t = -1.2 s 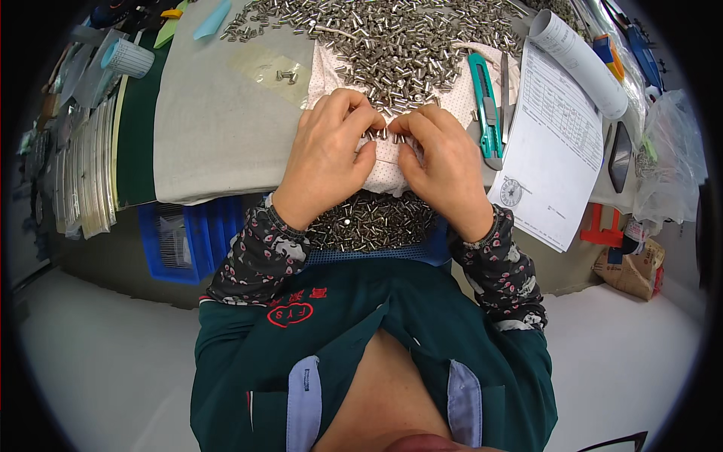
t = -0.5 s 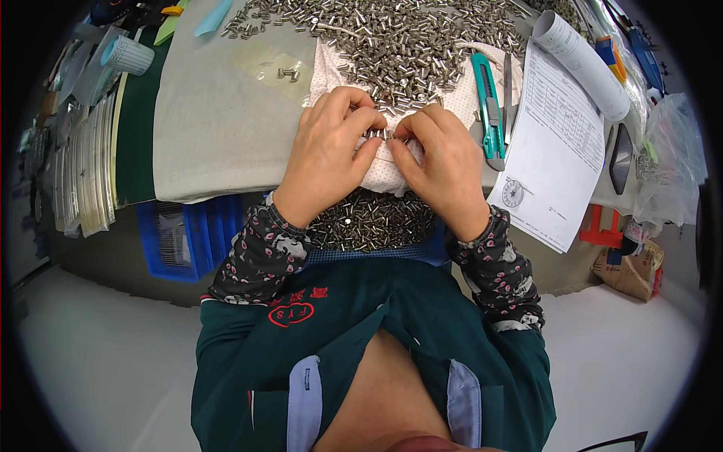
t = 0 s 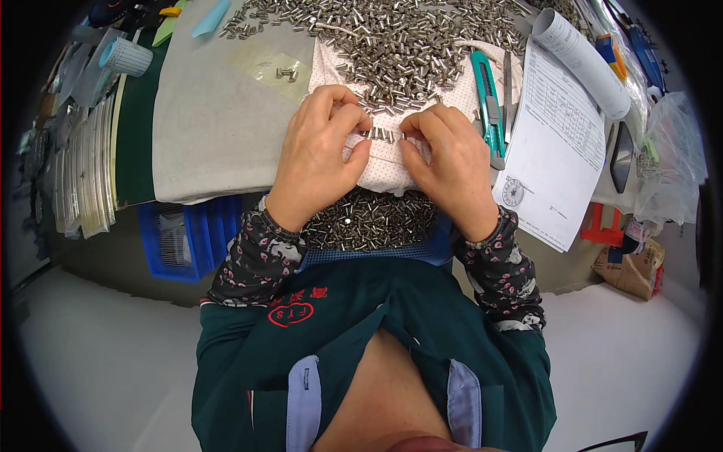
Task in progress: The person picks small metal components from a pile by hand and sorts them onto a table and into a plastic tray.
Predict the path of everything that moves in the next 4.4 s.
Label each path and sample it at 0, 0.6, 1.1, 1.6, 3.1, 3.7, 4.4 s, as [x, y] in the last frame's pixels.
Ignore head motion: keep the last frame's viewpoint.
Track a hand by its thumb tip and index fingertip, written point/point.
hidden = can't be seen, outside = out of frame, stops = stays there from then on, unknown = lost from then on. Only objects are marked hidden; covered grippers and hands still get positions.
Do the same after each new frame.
pink dotted cloth: [393, 122] [393, 122] [393, 122] [393, 122] [393, 122] [393, 122] [400, 88]
left hand: [361, 141]/[359, 127] [363, 142]/[360, 132] [361, 140]/[359, 132] [372, 138]/[361, 132] [320, 228]/[316, 209] [294, 180]/[276, 137] [381, 17]/[388, 12]
right hand: [409, 141]/[411, 134] [407, 144]/[403, 129] [397, 142]/[395, 127] [390, 141]/[394, 128] [413, 242]/[404, 218] [415, 247]/[413, 213] [396, 110]/[424, 57]

